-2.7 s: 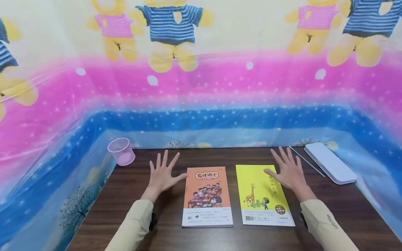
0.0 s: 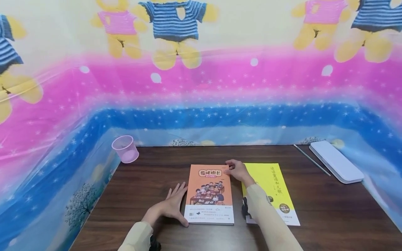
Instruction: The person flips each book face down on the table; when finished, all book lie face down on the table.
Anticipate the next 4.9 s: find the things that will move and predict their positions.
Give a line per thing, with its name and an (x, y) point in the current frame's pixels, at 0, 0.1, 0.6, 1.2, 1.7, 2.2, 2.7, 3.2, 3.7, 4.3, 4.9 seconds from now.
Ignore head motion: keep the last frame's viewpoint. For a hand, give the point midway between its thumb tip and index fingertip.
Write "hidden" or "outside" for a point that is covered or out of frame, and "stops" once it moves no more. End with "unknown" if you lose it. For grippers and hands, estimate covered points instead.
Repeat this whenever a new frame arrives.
orange book: (209, 193) (208, 192) (205, 191) (205, 189) (204, 178) (199, 163) (196, 157) (194, 153) (194, 154) (199, 158) (201, 168)
left hand: (186, 200) (185, 200) (180, 199) (176, 195) (174, 189) (170, 176) (167, 169) (165, 165) (163, 162) (165, 167) (169, 184)
right hand: (221, 165) (220, 165) (221, 166) (221, 164) (221, 155) (219, 144) (220, 142) (220, 141) (220, 139) (222, 140) (220, 144)

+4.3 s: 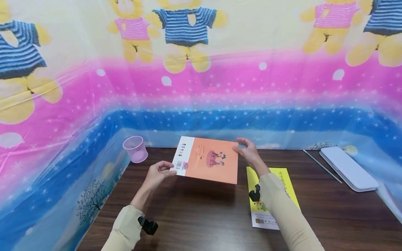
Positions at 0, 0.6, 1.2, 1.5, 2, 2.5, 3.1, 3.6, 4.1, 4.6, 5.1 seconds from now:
orange book: (206, 160) (208, 170) (207, 180) (207, 183) (207, 185) (207, 186) (207, 186) (207, 186) (207, 186) (205, 186) (202, 187)
left hand: (173, 168) (177, 185) (180, 196) (180, 200) (180, 200) (179, 194) (173, 174) (174, 174) (174, 176) (172, 179) (171, 187)
right hand: (229, 142) (228, 147) (221, 154) (220, 157) (220, 159) (222, 154) (227, 161) (231, 175) (230, 178) (230, 175) (227, 170)

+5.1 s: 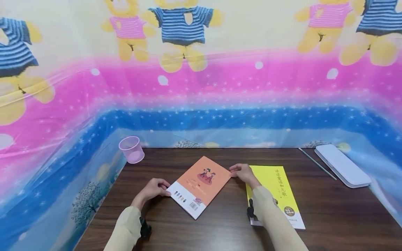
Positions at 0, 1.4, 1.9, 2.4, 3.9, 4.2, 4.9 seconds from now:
orange book: (200, 186) (204, 181) stops
left hand: (169, 187) (179, 197) (182, 198) (181, 193) (246, 186) (247, 195) (244, 211)
right hand: (225, 170) (219, 162) (218, 162) (221, 161) (276, 162) (276, 164) (275, 167)

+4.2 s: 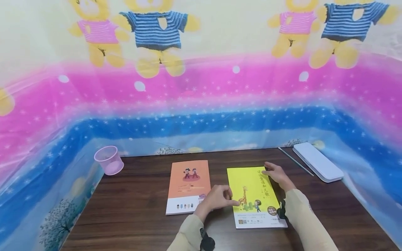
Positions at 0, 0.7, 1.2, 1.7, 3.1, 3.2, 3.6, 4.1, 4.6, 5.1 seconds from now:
yellow book: (254, 196) (254, 196) (255, 196) (256, 194) (248, 169) (247, 166) (244, 154) (242, 152) (241, 155) (240, 162)
left hand: (230, 198) (228, 214) (228, 215) (228, 209) (219, 186) (218, 183) (214, 175) (212, 171) (209, 170) (205, 171)
right hand: (257, 165) (257, 167) (257, 167) (261, 167) (264, 143) (263, 140) (262, 130) (261, 126) (261, 132) (260, 141)

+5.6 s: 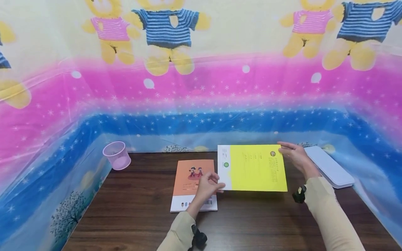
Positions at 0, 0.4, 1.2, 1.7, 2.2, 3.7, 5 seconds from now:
yellow book: (251, 167) (255, 176) (252, 185) (253, 187) (257, 187) (258, 193) (259, 188)
left hand: (218, 179) (228, 194) (233, 206) (234, 208) (226, 186) (225, 195) (233, 206)
right hand: (271, 144) (268, 147) (259, 154) (260, 156) (269, 155) (280, 175) (264, 164)

